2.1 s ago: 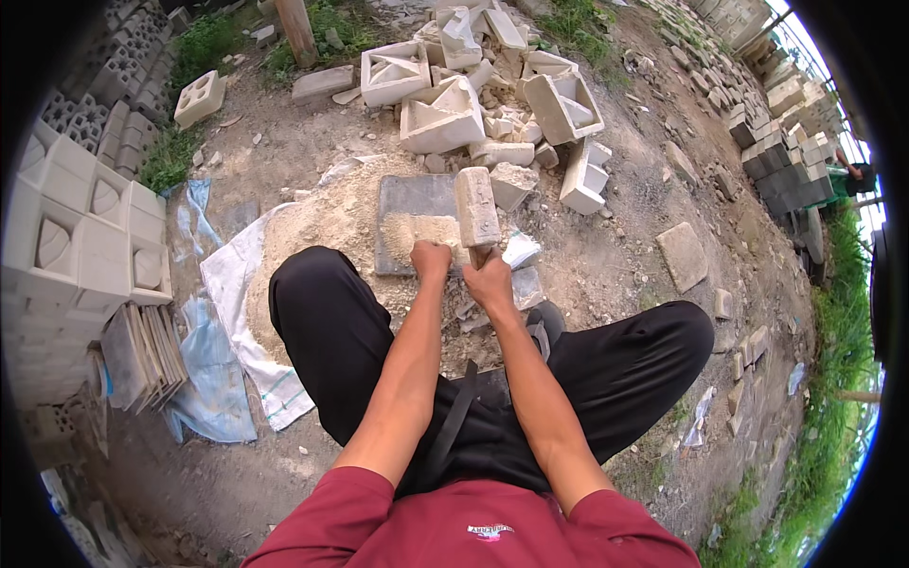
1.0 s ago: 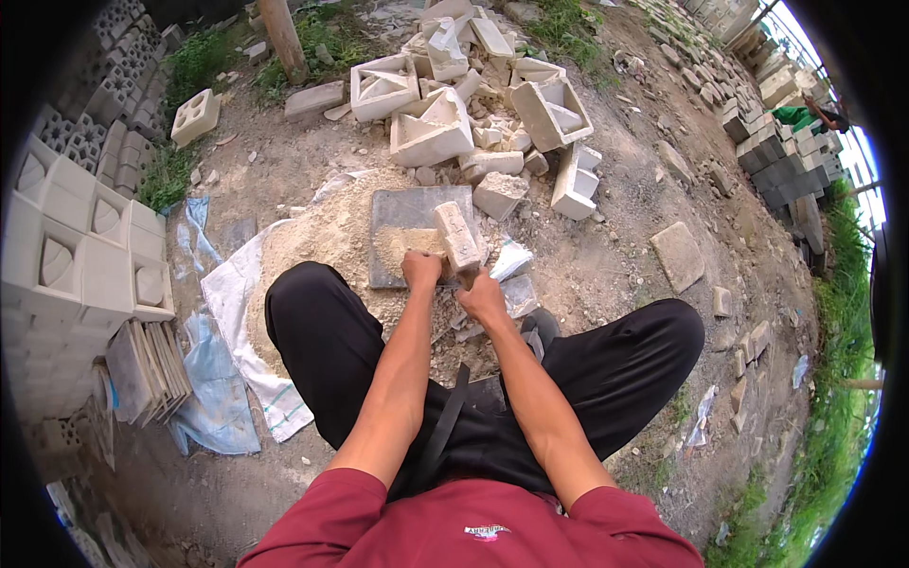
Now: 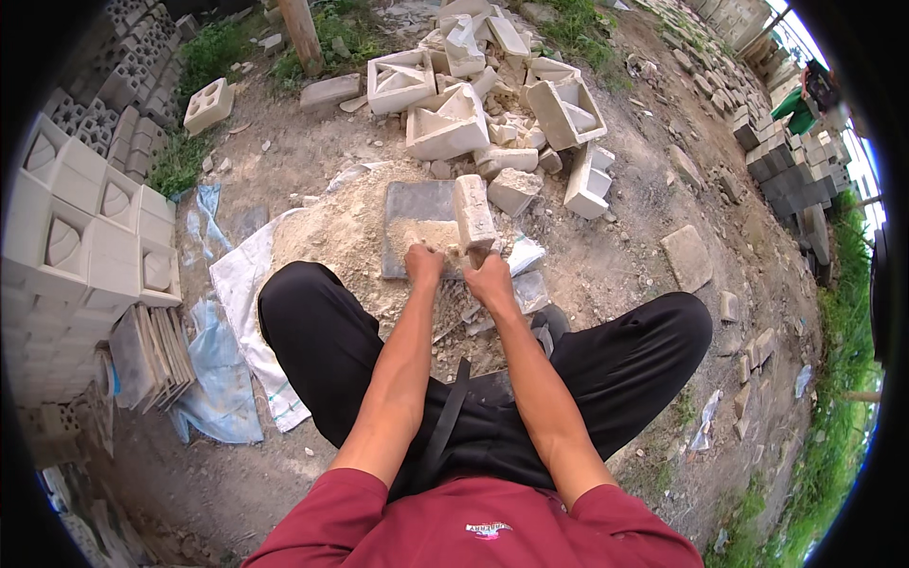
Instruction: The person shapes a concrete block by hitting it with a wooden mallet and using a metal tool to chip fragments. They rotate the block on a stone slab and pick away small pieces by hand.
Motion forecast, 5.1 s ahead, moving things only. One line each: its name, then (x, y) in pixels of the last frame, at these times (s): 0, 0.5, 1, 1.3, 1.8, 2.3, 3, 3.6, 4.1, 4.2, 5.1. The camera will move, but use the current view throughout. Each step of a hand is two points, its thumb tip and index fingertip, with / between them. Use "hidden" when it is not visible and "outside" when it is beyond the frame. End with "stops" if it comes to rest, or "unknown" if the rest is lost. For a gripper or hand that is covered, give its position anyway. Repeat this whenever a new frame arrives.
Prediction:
left hand: (437, 255)/(435, 255) (447, 250)/(445, 248) (447, 249)/(445, 248) (448, 249)/(447, 247) (443, 249)/(441, 248) (451, 248)/(450, 248) (448, 246)/(447, 245) (450, 249)/(450, 246) (453, 249)/(453, 247) (451, 247)/(452, 247) (436, 246)/(436, 249)

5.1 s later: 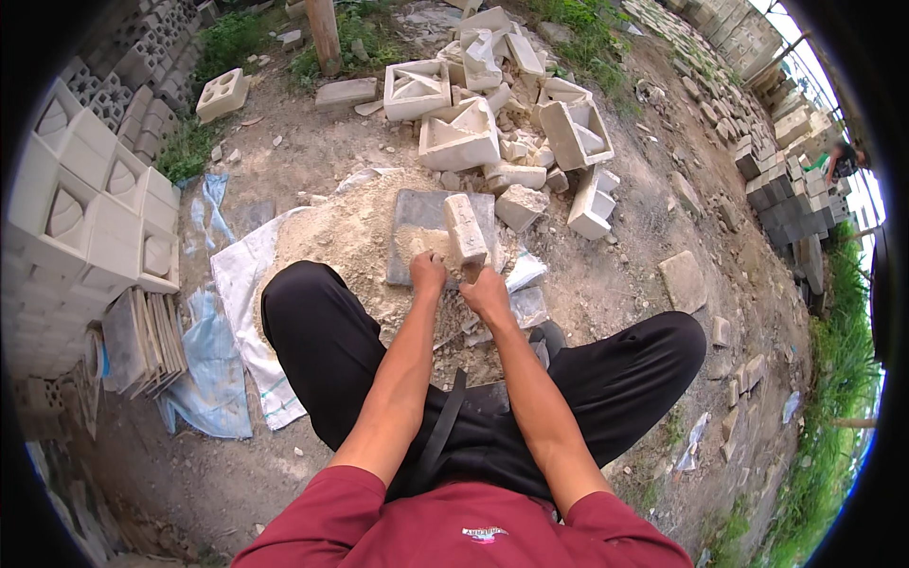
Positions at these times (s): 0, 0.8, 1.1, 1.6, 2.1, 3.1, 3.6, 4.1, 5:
wooden mallet: (466, 234) (468, 233) (473, 242) (479, 234) (460, 226) (439, 208) (466, 227) (457, 234) (445, 228)
small pale concrete fragment: hidden hidden hidden (428, 241) (405, 211) (374, 149) (385, 141) (387, 145) (369, 151)
left hand: (440, 254)/(439, 257) (448, 257)/(445, 256) (444, 252)/(442, 253) (435, 237)/(434, 240) (396, 203)/(401, 202) (360, 148)/(368, 144) (370, 143)/(380, 138) (373, 141)/(382, 136) (356, 149)/(366, 145)
right hand: (464, 285)/(485, 274) (463, 281)/(480, 282) (470, 290)/(492, 279) (475, 280)/(493, 275) (455, 269)/(472, 269) (434, 259)/(453, 256) (463, 272)/(481, 270) (466, 279)/(479, 277) (445, 274)/(460, 276)

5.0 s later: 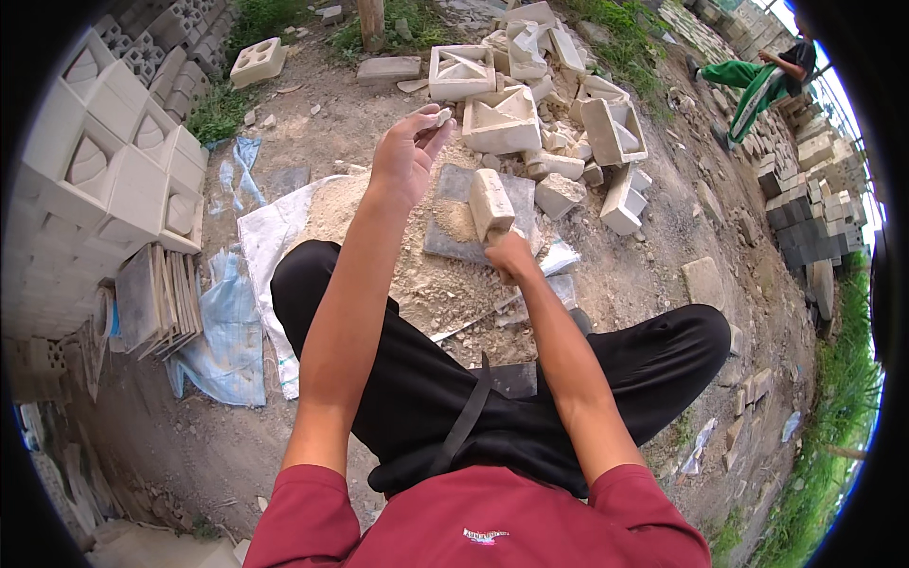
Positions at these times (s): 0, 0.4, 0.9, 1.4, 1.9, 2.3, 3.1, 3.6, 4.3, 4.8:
wooden mallet: (491, 207) (507, 206) (499, 196) (538, 192) (532, 232) (469, 212) (514, 224) (568, 237) (538, 234) (514, 227)
small pale concrete fragment: (442, 116) (444, 114) (457, 114) (451, 132) (500, 120) (464, 116) (490, 144) (509, 236) hidden hidden
left hand: (431, 113)/(438, 111) (433, 111)/(439, 108) (444, 111)/(448, 108) (444, 125)/(446, 122) (488, 120)/(491, 113) (453, 113)/(457, 106) (486, 140)/(486, 134) (503, 239)/(504, 231) (509, 214)/(518, 231) (488, 206)/(503, 213)
right hand: (488, 252)/(501, 257) (501, 246)/(518, 245) (493, 243)/(506, 241) (530, 238)/(546, 238) (512, 280)/(536, 273) (460, 263)/(484, 248) (501, 269)/(521, 266) (537, 267)/(544, 266) (523, 274)/(533, 276) (502, 269)/(512, 271)

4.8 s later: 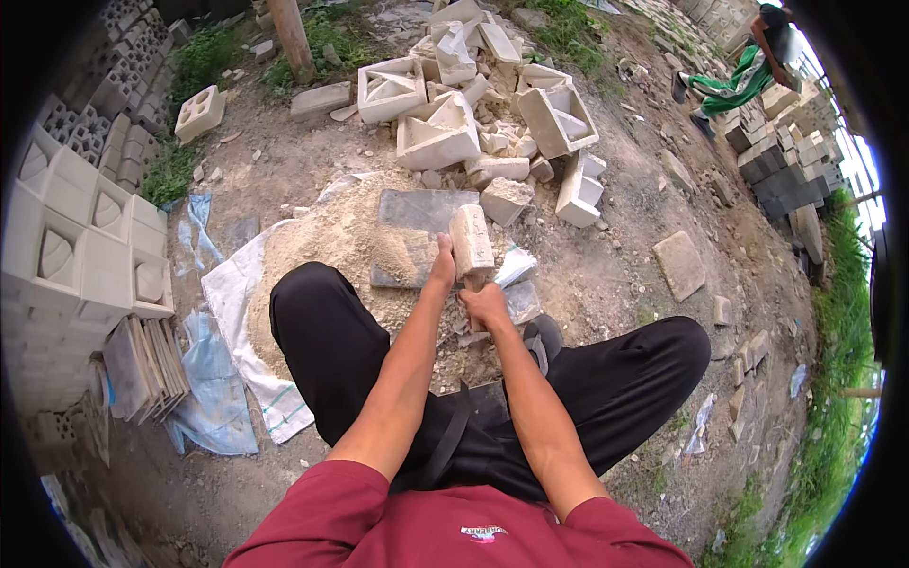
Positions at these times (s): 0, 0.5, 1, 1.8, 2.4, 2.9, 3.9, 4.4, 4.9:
wooden mallet: (472, 247) (471, 240) (484, 237) (475, 236) (475, 230) (463, 246) (475, 242) (539, 254) (532, 262)
left hand: (440, 231)/(461, 233) (436, 229)/(464, 230) (442, 232)/(459, 235) (422, 231)/(441, 235) unknown
right hand: (464, 292)/(477, 290) (462, 284)/(474, 285) (472, 284)/(482, 283) (468, 284)/(485, 285) (461, 276)/(476, 279) (461, 284)/(478, 283) (474, 286)/(489, 290) (514, 281)/(515, 290) (504, 285)/(504, 295)

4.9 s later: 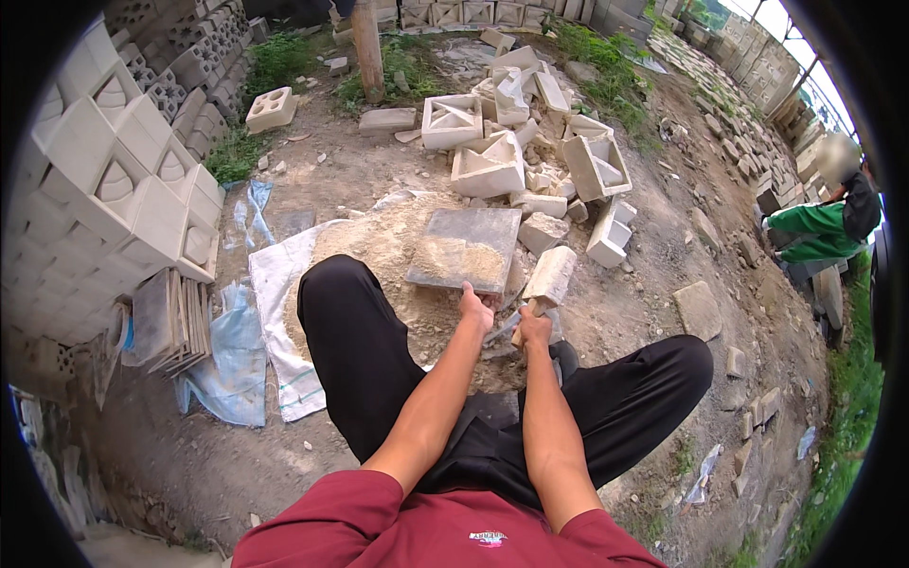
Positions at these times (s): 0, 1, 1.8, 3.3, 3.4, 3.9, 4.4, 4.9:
wooden mallet: (548, 281) (542, 286) (505, 250) (442, 259) stops
dark gray square slab: (464, 250) (459, 232) (459, 257) (473, 260) stops
small pale concrete chip: hidden hidden hidden hidden (395, 293) (431, 107) (446, 144) (456, 169)
left hand: (460, 279)/(480, 279) (467, 260)/(473, 258) (460, 287)/(459, 294) (379, 287)/(383, 289) (381, 279)/(384, 280) (441, 107)/(436, 107) (489, 147)/(491, 137) (458, 201)/(460, 198)
right hand: (520, 304)/(519, 315) (518, 315)/(521, 323) (495, 280)/(499, 293) (431, 281)/(442, 289) (440, 261)/(443, 266) (545, 177)/(552, 186) (608, 147)/(618, 146) (564, 195)/(563, 191)

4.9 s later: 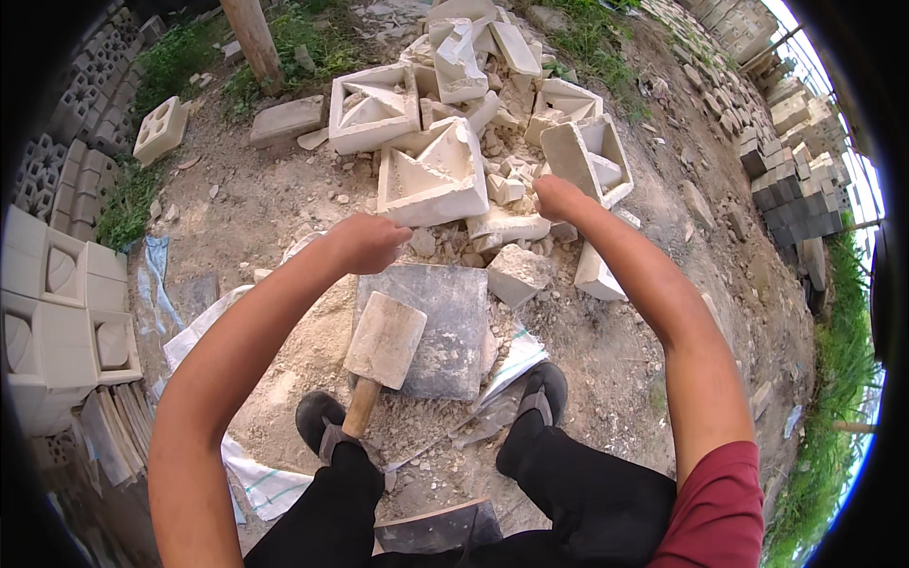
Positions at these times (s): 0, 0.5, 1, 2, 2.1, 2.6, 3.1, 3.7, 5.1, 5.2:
wooden mallet: (382, 348) (382, 348) (382, 348) (447, 326) (473, 310) (482, 323) (479, 318) (457, 345) (459, 335) (454, 332)
small pale concrete chip: (377, 226) (397, 225) (435, 269) (381, 308) (410, 316) (414, 329) (437, 344) hidden hidden hidden
left hand: (391, 252)/(394, 243) (393, 237)/(397, 228) (427, 276)/(426, 272) (382, 307)/(384, 304) (410, 322)/(409, 317) (419, 340)/(418, 324) (435, 341)/(430, 338) (376, 297)/(408, 302) (371, 301)/(397, 299) (369, 300)/(395, 298)
right hand: (545, 204)/(542, 197) (519, 197)/(527, 195) (440, 263)/(440, 285) (460, 385)/(469, 372) (489, 372)/(499, 350) (516, 369)/(515, 349) (504, 369)/(506, 345) (494, 381)/(498, 355) (491, 376)/(498, 351) (491, 373)/(498, 350)

